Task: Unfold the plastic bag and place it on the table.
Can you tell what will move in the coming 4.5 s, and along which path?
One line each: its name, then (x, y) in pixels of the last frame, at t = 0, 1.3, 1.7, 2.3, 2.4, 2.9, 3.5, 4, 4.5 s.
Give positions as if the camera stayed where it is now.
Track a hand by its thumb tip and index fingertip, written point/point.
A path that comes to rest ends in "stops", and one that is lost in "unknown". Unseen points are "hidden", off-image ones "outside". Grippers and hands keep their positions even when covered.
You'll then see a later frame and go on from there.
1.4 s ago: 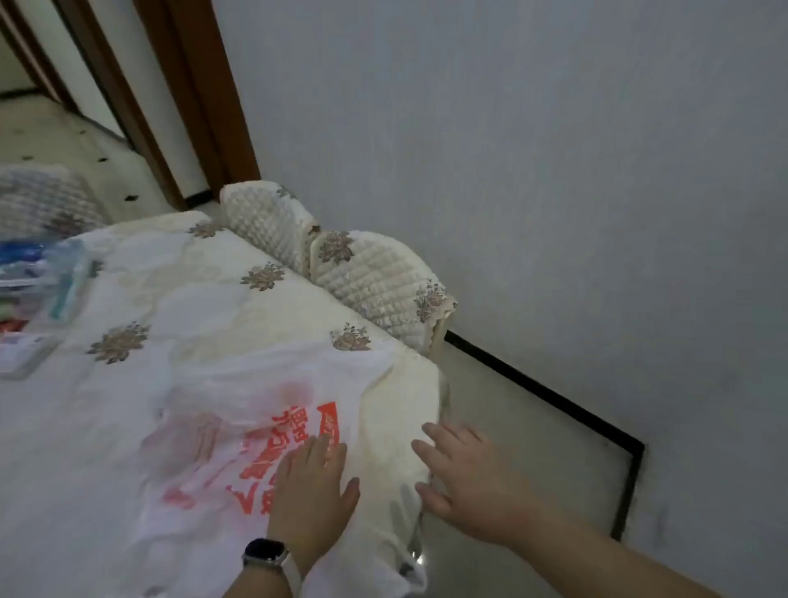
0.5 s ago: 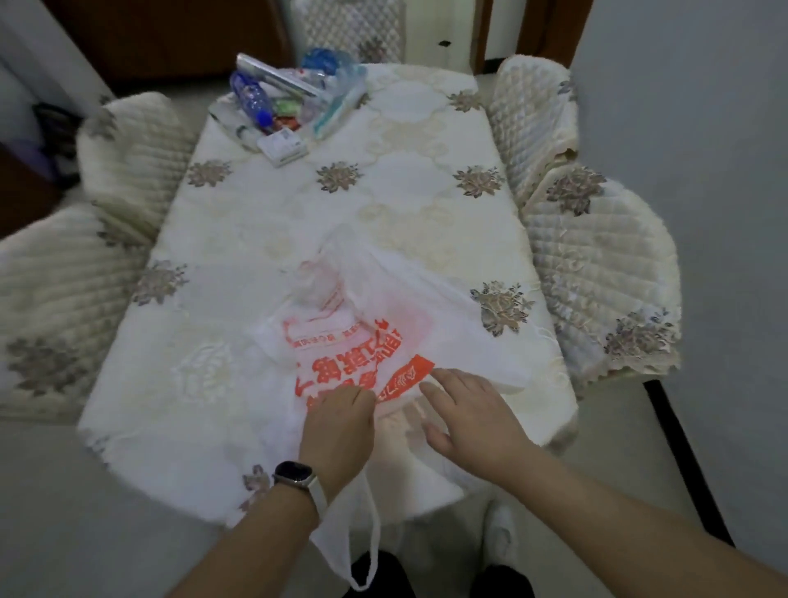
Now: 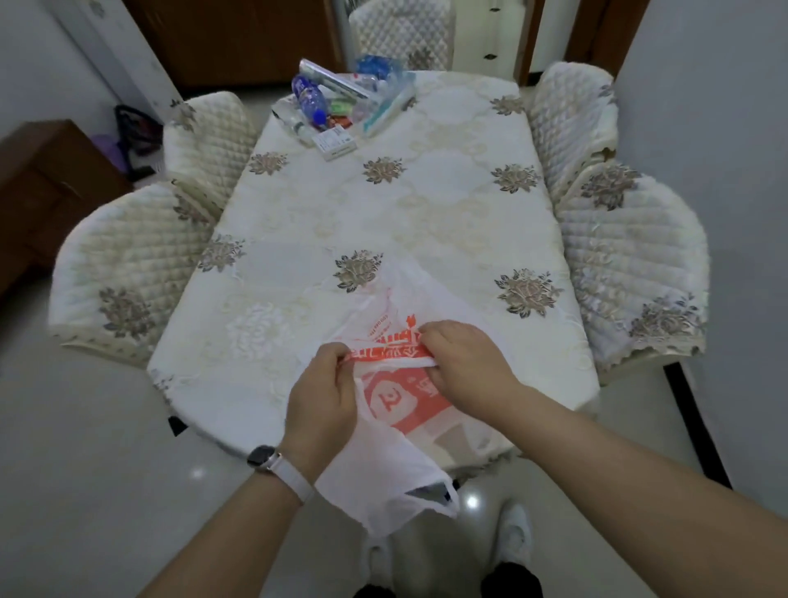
white plastic bag with red print: (396, 395) (376, 430) (380, 413) (393, 408) (399, 401) (405, 396) (371, 394) (365, 353) (353, 351)
left hand: (349, 360)/(357, 359) (307, 356)/(296, 357) (316, 348)/(294, 365) (342, 347)/(318, 365) (346, 338)/(327, 356) (363, 341)/(341, 298) (362, 423)/(368, 420) (332, 413)/(340, 411) (353, 419)/(348, 375)
right hand: (429, 362)/(429, 352) (421, 364)/(441, 331) (463, 342)/(474, 345) (461, 331)/(470, 317) (455, 325)/(466, 306) (450, 325)/(465, 295) (391, 380)/(367, 359) (377, 343)/(362, 314) (370, 343)/(371, 323)

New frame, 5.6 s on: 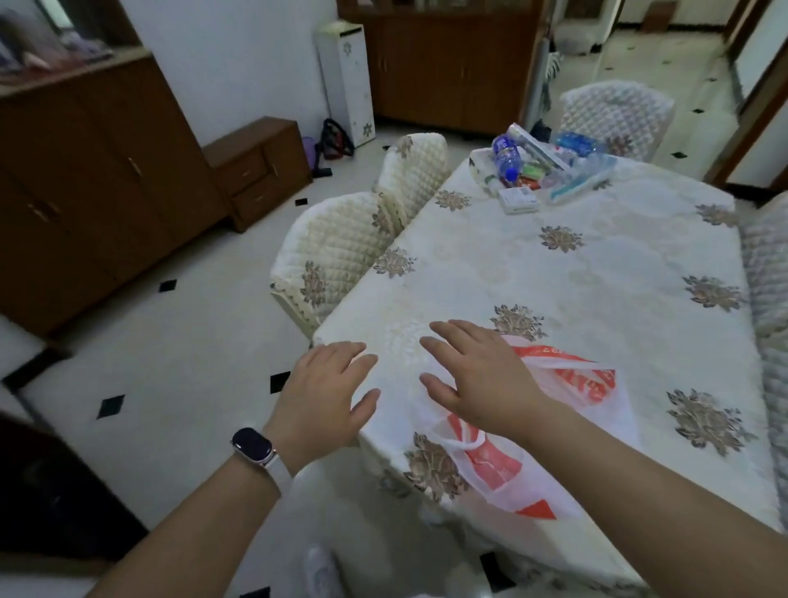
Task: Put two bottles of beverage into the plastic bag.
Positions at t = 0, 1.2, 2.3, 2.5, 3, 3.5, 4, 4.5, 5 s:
left hand: (373, 391)/(368, 364) (123, 221)/(122, 207) (195, 124)/(200, 120) (224, 116)/(230, 112) (304, 88)/(310, 84) (368, 81)/(377, 77) (424, 71)/(435, 69) (467, 89)/(478, 88) (493, 114)/(506, 117)
right hand: (428, 374)/(431, 345) (152, 224)/(161, 213) (216, 131)/(228, 128) (241, 120)/(253, 118) (319, 102)/(332, 102) (381, 91)/(395, 93) (430, 81)/(443, 84) (465, 104)/(476, 113) (483, 136)/(487, 151)

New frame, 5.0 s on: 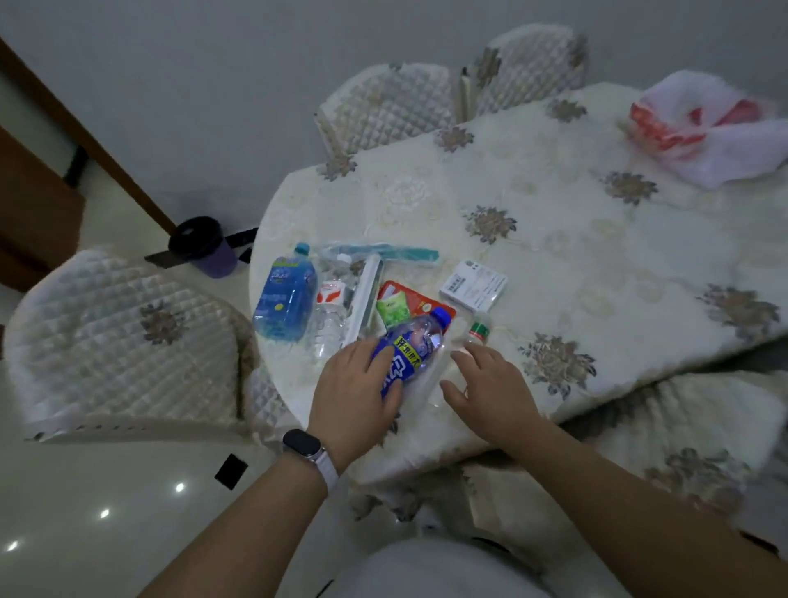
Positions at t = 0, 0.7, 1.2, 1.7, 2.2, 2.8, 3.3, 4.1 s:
dark blue Mizone bottle with blue cap: (404, 351) (393, 352) (400, 356) (473, 366) outside outside outside outside
clear tea bottle with red and green label: (461, 364) (457, 358) (455, 374) (540, 423) outside outside outside outside
left hand: (397, 385)/(386, 356) (401, 366)/(395, 314) (402, 372)/(407, 315) (485, 392)/(495, 326) outside outside outside outside
right hand: (445, 383)/(458, 361) (434, 359)/(480, 356) (432, 360)/(459, 379) (518, 417)/(555, 422) outside outside outside outside

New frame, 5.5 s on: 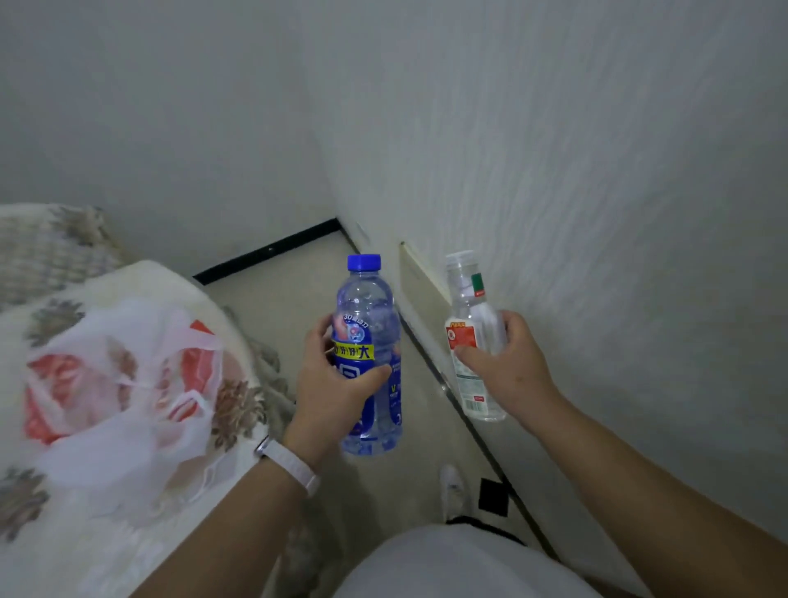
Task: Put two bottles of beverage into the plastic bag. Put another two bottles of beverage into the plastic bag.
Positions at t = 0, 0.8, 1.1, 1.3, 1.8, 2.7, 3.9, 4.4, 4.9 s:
white plastic bag with red print: (129, 401) (129, 401) (129, 401) (129, 401) (129, 401) (129, 401) (113, 407) (109, 377) (114, 342)
dark blue Mizone bottle with blue cap: (367, 358) (129, 322) (69, 352) (62, 373) (47, 388) outside (15, 474) stops
clear tea bottle with red and green label: (475, 342) (226, 269) (159, 275) (119, 289) (56, 330) (71, 341) (16, 414) (30, 417) (30, 417)
left hand: (387, 373)/(343, 318) (160, 320)/(84, 316) (101, 341)/(13, 355) (90, 351)/(5, 390) (81, 365)/outside (27, 431)/outside (95, 500)/(114, 501) (110, 475)/(123, 468) (168, 448)/(135, 495)
right hand: (457, 344)/(481, 319) (218, 283)/(217, 256) (154, 290)/(151, 262) (119, 307)/(113, 279) (59, 346)/(50, 323) (97, 351)/(68, 335) (38, 438)/(0, 424) (98, 392)/(68, 392) (143, 392)/(124, 409)

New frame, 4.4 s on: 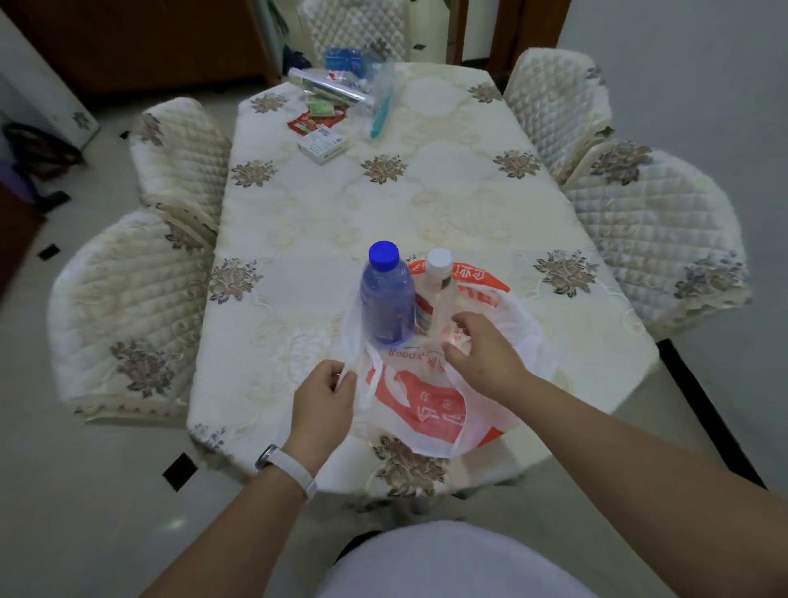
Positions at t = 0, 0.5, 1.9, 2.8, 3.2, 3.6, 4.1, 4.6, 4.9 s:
left hand: (350, 372)/(352, 382) (324, 448)/(297, 416) outside outside outside outside outside (51, 35)/(67, 30) (98, 33)/(114, 27)
right hand: (443, 345)/(455, 317) (396, 418)/(395, 389) outside outside outside outside outside/(16, 70) (61, 37)/(84, 36) (103, 35)/(127, 36)

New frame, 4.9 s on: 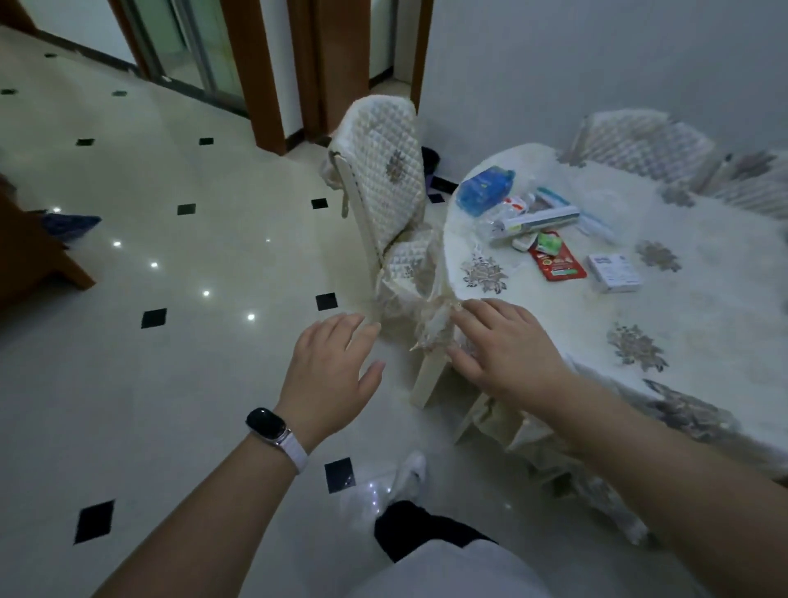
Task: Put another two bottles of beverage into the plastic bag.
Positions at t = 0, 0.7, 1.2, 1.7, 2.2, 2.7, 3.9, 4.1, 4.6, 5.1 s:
light blue drink bottle with teal cap: (485, 190) (485, 190) (485, 190) (495, 184) (495, 194) (499, 179) (575, 344) (598, 435) outside outside
clear Wahaha water bottle with red and white label: (505, 213) (505, 213) (505, 213) (507, 211) (507, 219) (508, 209) (542, 424) (546, 579) outside outside
left hand: (374, 363)/(367, 331) (475, 200)/(474, 186) (485, 172)/(486, 165) (507, 182)/(504, 161) (505, 192)/(505, 169) (504, 179)/(507, 162) (551, 351)/(609, 322) (566, 447)/(649, 422) outside outside
right hand: (453, 349)/(457, 322) (523, 214)/(532, 210) (513, 184)/(529, 181) (501, 194)/(517, 199) (500, 197)/(523, 214) (497, 190)/(515, 201) (530, 365)/(563, 415) (535, 502)/(574, 595) outside outside

